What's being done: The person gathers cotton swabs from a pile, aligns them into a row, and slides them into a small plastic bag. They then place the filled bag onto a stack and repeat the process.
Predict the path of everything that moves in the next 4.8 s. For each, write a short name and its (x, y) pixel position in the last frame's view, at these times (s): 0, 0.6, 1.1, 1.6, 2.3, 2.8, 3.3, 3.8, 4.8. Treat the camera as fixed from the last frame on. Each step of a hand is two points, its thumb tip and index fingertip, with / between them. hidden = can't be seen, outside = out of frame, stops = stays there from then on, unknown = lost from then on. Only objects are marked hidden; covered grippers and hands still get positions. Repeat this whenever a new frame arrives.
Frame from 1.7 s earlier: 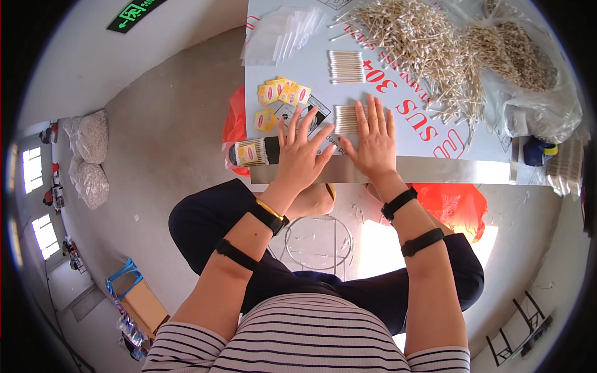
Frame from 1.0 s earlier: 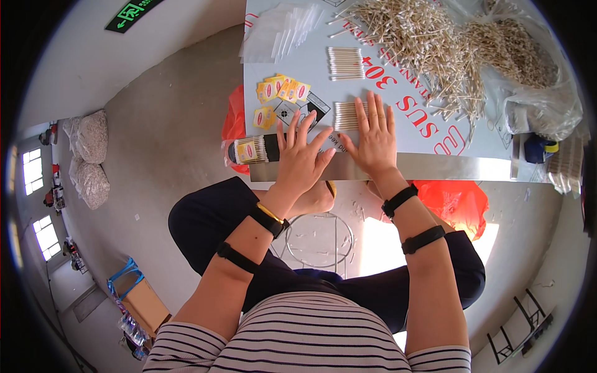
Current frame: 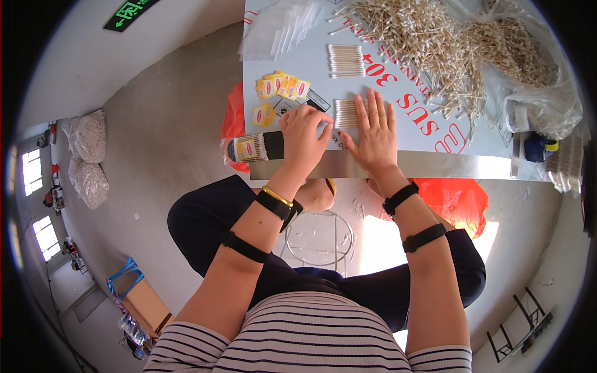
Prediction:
wooden cotton swab: hidden hidden hidden hidden hidden (354, 132) (341, 242) (330, 330) (411, 339)
left hand: (329, 125)/(328, 120) (339, 121)/(340, 103) (340, 122)/(343, 99) (345, 127)/(343, 102) (345, 130)/(343, 104) (357, 150)/(352, 133) (326, 242)/(331, 232) (301, 335)/(304, 328) (390, 341)/(400, 335)

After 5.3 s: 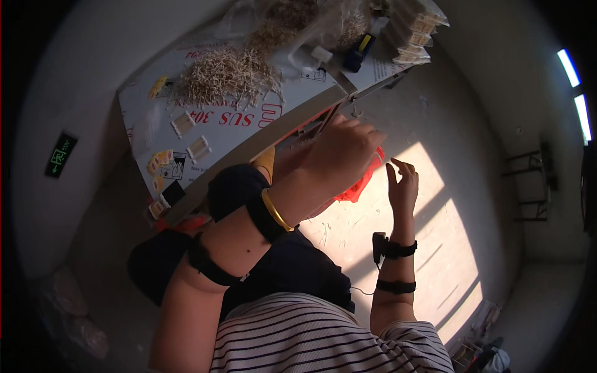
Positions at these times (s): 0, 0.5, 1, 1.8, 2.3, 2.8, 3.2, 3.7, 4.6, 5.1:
wooden cotton swab: hidden hidden hidden hidden hidden (215, 116) (276, 133) hidden hidden hidden
wooden cotton swab: hidden hidden hidden hidden hidden hidden hidden hidden (239, 98) (217, 161)
left hand: (377, 150)/(375, 146) (307, 310)/(324, 301) outside/(269, 359) (161, 186)/(161, 168) (159, 198)/(158, 178) (169, 215)/(166, 193) (189, 233)/(185, 210) (198, 219)/(198, 195) (179, 173)/(180, 168) (194, 173)/(192, 169)
right hand: (388, 166)/(393, 160) (360, 153)/(358, 148) (296, 147)/(292, 143) (247, 114)/(250, 110) (245, 106)/(239, 107) (212, 111)/(210, 106) (277, 119)/(274, 112) (316, 142)/(315, 139) (241, 99)/(239, 100) (220, 161)/(218, 158)

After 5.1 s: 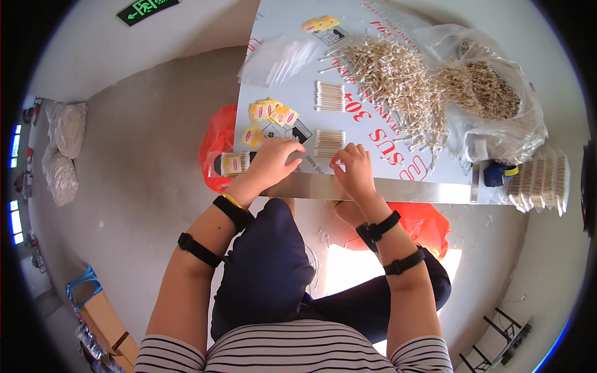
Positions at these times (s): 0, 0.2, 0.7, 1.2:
left hand: (300, 159)/(301, 152) (304, 159)/(303, 153) (315, 148)/(312, 141) (317, 144)/(311, 140)

